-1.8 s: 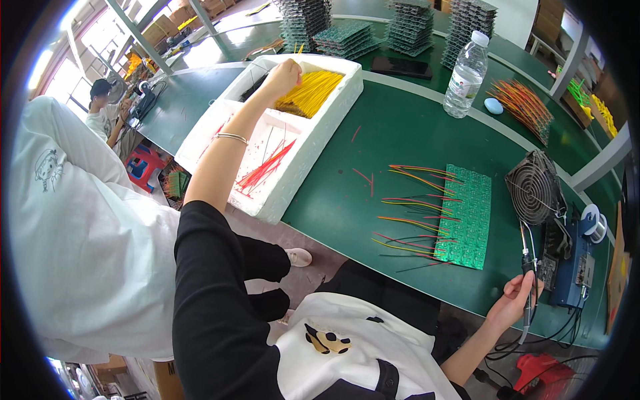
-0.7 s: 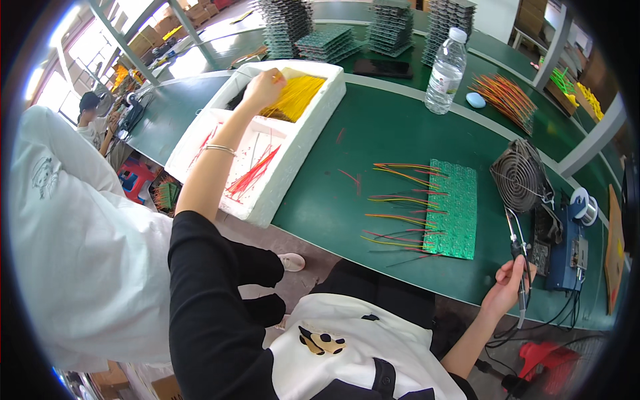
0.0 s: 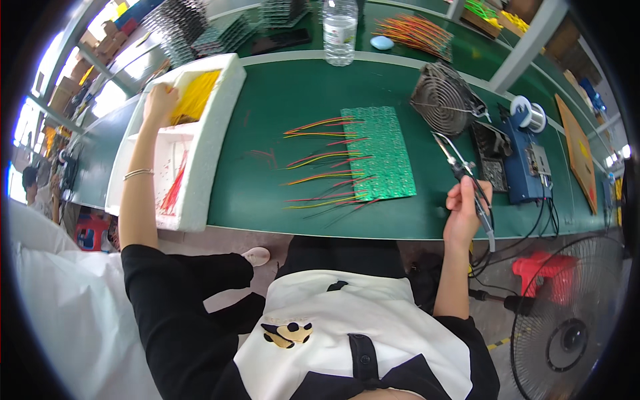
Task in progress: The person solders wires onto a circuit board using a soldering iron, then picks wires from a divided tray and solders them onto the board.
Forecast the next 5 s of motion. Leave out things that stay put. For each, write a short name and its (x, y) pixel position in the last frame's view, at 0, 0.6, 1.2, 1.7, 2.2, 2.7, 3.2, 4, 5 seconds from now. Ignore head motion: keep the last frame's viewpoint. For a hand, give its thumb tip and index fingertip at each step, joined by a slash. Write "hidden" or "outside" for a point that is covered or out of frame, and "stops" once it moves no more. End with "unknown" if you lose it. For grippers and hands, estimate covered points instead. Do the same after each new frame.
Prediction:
soldering iron with solder feeder: (467, 180) (491, 146) (478, 144) (462, 146) (462, 146) (444, 126) (442, 140) (432, 139) (425, 145)
small bunch of yellow wires: (197, 81) (209, 82) (200, 81) (192, 80) (330, 100) (342, 102) (330, 103) (342, 117) (342, 119)
left hand: (176, 89)/(172, 92) (222, 82)/(211, 79) (208, 93)/(201, 100) (191, 85)/(184, 86) (330, 107)/(326, 106) (335, 108)/(340, 101) (315, 107)/(319, 103) (345, 122)/(342, 117) (345, 121)/(341, 117)
right hand: (468, 178)/(470, 185) (494, 148)/(495, 156) (478, 141)/(482, 149) (457, 141)/(464, 148) (452, 138)/(459, 145) (442, 121)/(446, 128) (439, 132)/(444, 140) (425, 135)/(434, 139) (421, 138)/(428, 146)

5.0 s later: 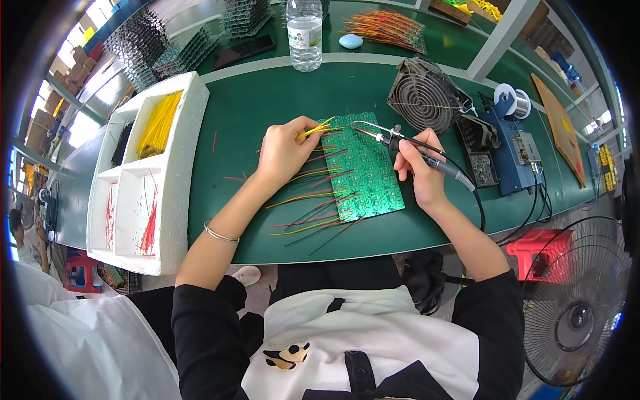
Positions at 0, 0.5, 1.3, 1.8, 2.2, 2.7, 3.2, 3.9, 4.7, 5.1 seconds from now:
soldering iron with solder feeder: (408, 149) (406, 148) (404, 147) (409, 148) (410, 144) (448, 146) (446, 156) (415, 164) (404, 175) (405, 175)
small bunch of yellow wires: (315, 130) (314, 129) (316, 129) (318, 130) (315, 127) (270, 101) (315, 133) (326, 133) (330, 145) (331, 147)
left hand: (318, 133)/(314, 129) (321, 132)/(315, 127) (320, 133)/(315, 130) (320, 133)/(315, 130) (318, 133)/(313, 129) (276, 110)/(274, 108) (319, 137)/(314, 133) (332, 140)/(329, 136) (328, 151)/(331, 142) (329, 153)/(331, 143)
right hand: (403, 142)/(411, 149) (402, 141)/(410, 149) (401, 142)/(409, 149) (407, 141)/(414, 148) (408, 139)/(415, 146) (444, 141)/(450, 149) (440, 150)/(446, 156) (411, 161)/(420, 167) (403, 171)/(412, 176) (401, 172)/(410, 178)

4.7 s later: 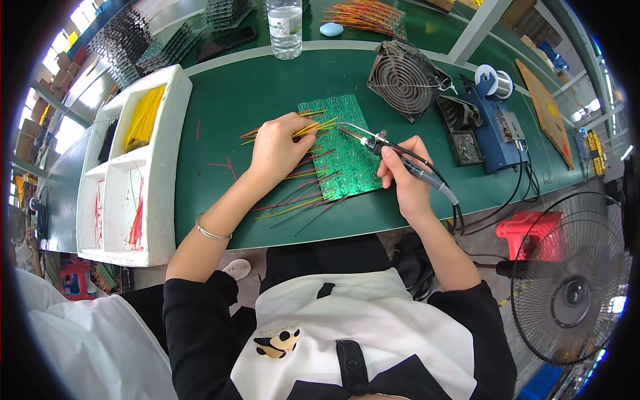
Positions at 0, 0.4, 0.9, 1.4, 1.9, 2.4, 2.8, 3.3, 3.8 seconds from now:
soldering iron with solder feeder: (387, 153) (387, 154) (405, 144) (431, 148) (430, 155) (425, 159) (423, 155) (408, 167) (397, 173)
small bunch of yellow wires: (312, 128) (314, 130) (313, 130) (325, 127) (276, 96) (286, 124) (281, 141) (305, 151) (307, 150)
left hand: (311, 134)/(314, 126) (312, 136)/(313, 126) (311, 134)/(313, 126) (310, 131)/(314, 121) (265, 107)/(265, 99) (286, 134)/(282, 135) (294, 150)/(291, 150) (308, 156)/(304, 151) (311, 154)/(306, 151)
right hand: (385, 149)/(395, 155) (383, 151)/(393, 156) (409, 143)/(414, 150) (438, 147)/(437, 158) (436, 153)/(434, 162) (428, 155)/(429, 164) (425, 153)/(427, 158) (409, 164)/(414, 170) (396, 169)/(404, 175)

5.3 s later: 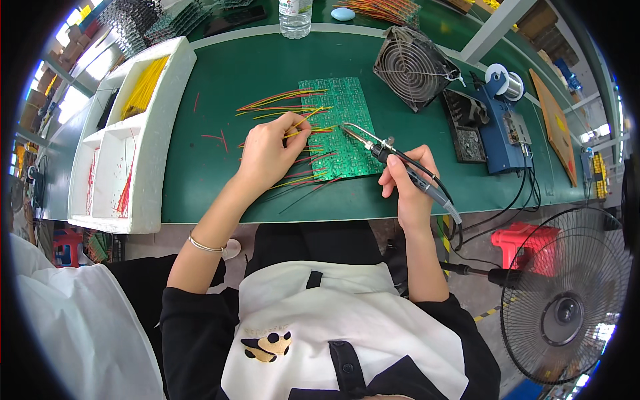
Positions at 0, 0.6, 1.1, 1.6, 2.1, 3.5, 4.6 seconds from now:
soldering iron with solder feeder: hidden (435, 148) (440, 152) (405, 178) (394, 186) (394, 201) (435, 159)
small bunch of yellow wires: (305, 128) (293, 122) (277, 151) (320, 148) (307, 141) (314, 153) (318, 157)
left hand: (305, 134)/(301, 130) (295, 131)/(288, 123) (269, 169)/(261, 171) (321, 153)/(316, 153) (309, 152)/(308, 149) (314, 157)/(311, 156) (316, 176)/(308, 173)

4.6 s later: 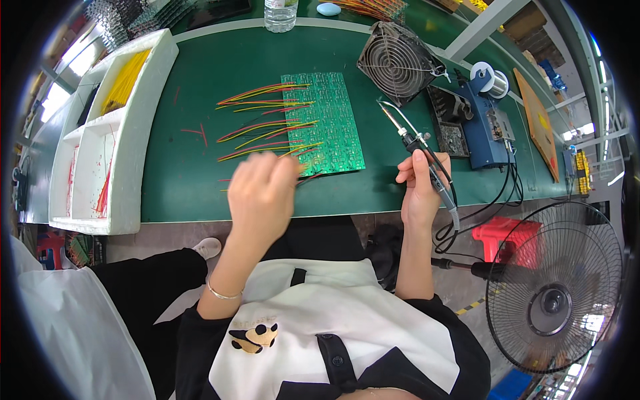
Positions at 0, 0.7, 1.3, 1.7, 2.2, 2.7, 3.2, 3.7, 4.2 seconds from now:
soldering iron with solder feeder: (419, 153) (413, 149) (401, 160) (386, 167) (381, 164) (380, 169) (377, 169) (375, 169) (374, 176)
small bunch of yellow wires: (300, 151) (317, 136) (302, 123) (306, 132) stops
green circuit board with attached wires: (321, 123) (318, 95) stops
left hand: (299, 170)/(290, 167) (310, 146)/(294, 144) (290, 133)/(285, 131) (295, 138)/(297, 134) (293, 134)/(298, 129) (294, 139)/(299, 131) (292, 140)/(295, 131) unknown
right hand: (419, 151)/(422, 158) (413, 148)/(418, 153) (400, 158)/(407, 164) (384, 167)/(394, 172) (381, 163)/(392, 167) (380, 170)/(392, 175) (378, 170)/(390, 175) (379, 169)/(390, 177) (372, 177)/(386, 180)

